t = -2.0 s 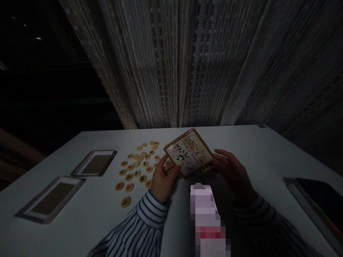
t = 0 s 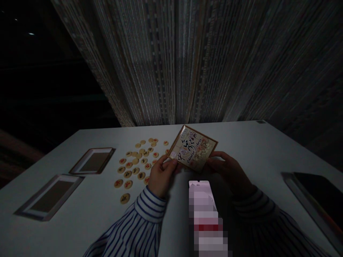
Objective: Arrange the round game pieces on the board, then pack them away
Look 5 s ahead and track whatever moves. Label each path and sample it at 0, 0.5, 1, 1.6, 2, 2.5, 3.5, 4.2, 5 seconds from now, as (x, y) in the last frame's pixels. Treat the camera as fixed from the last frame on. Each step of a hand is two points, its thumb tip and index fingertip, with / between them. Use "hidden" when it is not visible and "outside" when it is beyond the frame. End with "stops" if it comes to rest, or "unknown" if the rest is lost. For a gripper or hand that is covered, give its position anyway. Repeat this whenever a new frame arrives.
left hand: (179, 159)/(174, 155) (177, 159)/(165, 148) (176, 159)/(163, 147) (174, 158)/(163, 147) (175, 158)/(165, 146) (185, 170)/(173, 146) (181, 166)/(173, 148) (182, 166)/(176, 149) (187, 166)/(183, 153)
right hand: (206, 159)/(209, 157) (204, 162)/(208, 160) (204, 164)/(208, 163) (212, 157)/(209, 152) (213, 155)/(211, 151) (214, 155)/(212, 147) (209, 161)/(208, 145) (209, 162)/(206, 147) (212, 165)/(206, 153)

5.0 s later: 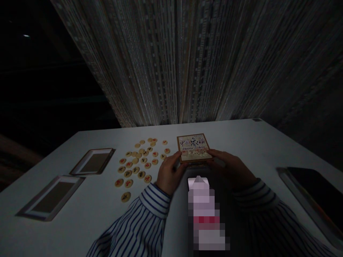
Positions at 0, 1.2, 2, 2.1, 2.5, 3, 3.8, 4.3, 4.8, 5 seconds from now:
Chinese chess box with printed lid: (194, 148) (195, 152) (195, 154) (195, 154) (195, 154) (195, 155) (195, 154) (196, 154) (192, 154) (192, 154)
left hand: (185, 164)/(182, 152) (185, 164)/(185, 155) (186, 167)/(186, 158) (186, 167)/(186, 158) (185, 167)/(187, 158) (185, 168)/(187, 159) (192, 163)/(188, 159) (194, 166)/(189, 149) stops
right hand: (209, 162)/(204, 151) (210, 162)/(204, 155) (209, 164)/(205, 159) (209, 164)/(205, 159) (210, 162)/(205, 159) (210, 163)/(206, 159) (207, 165)/(203, 157) (207, 163)/(203, 156) (198, 153)/(193, 146) (199, 153)/(193, 146)

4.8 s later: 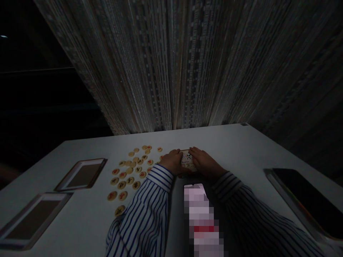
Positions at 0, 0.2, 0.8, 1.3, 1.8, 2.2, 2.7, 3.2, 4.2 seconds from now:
Chinese chess box with printed lid: (186, 160) (187, 160) (189, 161) (189, 161) (189, 160) (190, 160) (190, 160) (190, 159) (195, 153)
left hand: (189, 172)/(184, 155) (187, 172)/(183, 154) (178, 159)/(178, 158) (179, 157)/(176, 161) (178, 151)/(177, 160) (181, 154)/(178, 153) (184, 156)/(179, 151) (185, 156)/(178, 148) (186, 147)/(180, 142)
right hand: (193, 159)/(187, 152) (193, 159)/(187, 152) (199, 159)/(196, 157) (199, 158)/(196, 157) (199, 158)/(197, 158) (199, 158)/(197, 158) (199, 158)/(197, 157) (200, 157)/(198, 154) (207, 150)/(205, 147)

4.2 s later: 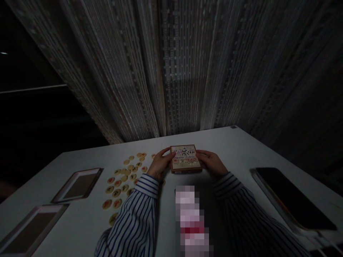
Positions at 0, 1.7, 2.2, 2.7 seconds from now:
Chinese chess box with printed lid: (185, 158) (215, 142) (210, 142) (209, 143)
left hand: (175, 152)/(171, 147) (207, 138)/(203, 137) unknown

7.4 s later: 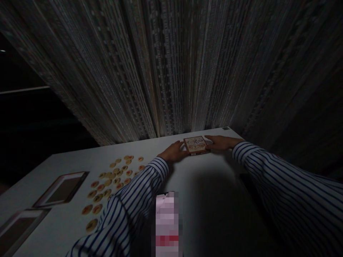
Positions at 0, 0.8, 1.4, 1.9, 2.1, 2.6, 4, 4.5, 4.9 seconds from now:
empty white box tray with brown bottom: hidden (5, 239) (5, 239) (5, 239) (5, 239) (5, 239) (5, 239) (6, 239) outside
left hand: (189, 152)/(185, 143) (140, 164)/(145, 163) (116, 240)/(123, 231) (115, 239)/(122, 231) (114, 239)/(122, 230) outside/(103, 245) outside outside outside
right hand: (205, 148)/(201, 137) (178, 147)/(175, 145) (159, 184)/(158, 180) (158, 188)/(159, 184) (158, 187)/(159, 183) (146, 180)/(148, 179) (28, 233)/(32, 237) (31, 224)/(33, 225) (26, 223)/(26, 221)

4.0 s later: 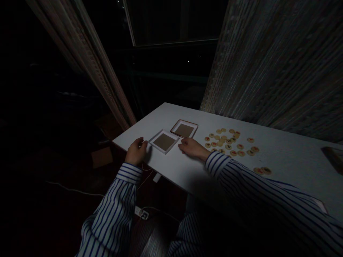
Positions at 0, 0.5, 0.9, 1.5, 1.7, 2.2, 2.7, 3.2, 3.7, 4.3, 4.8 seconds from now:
empty white box tray with brown bottom: (164, 141) (163, 141) (164, 139) (170, 129) (178, 126) (201, 125) (225, 128) (253, 132) (281, 140) (307, 148) (315, 158)
left hand: (146, 141)/(145, 138) (149, 142)/(151, 140) (152, 140)/(151, 137) (155, 131)/(151, 129) (162, 131)/(157, 127) (183, 130)/(178, 126) (207, 132)/(200, 127) (234, 137)/(224, 132) (257, 142)/(250, 138) (279, 150)/(275, 146) (291, 159)/(284, 154)
right hand: (179, 146)/(179, 149) (176, 141)/(174, 142) (177, 139)/(175, 138) (187, 128)/(187, 125) (196, 126)/(196, 123) (222, 125)/(223, 121) (249, 125)/(249, 121) (282, 129)/(279, 125) (315, 140)/(309, 130) (339, 163)/(329, 146) outside/(335, 160)

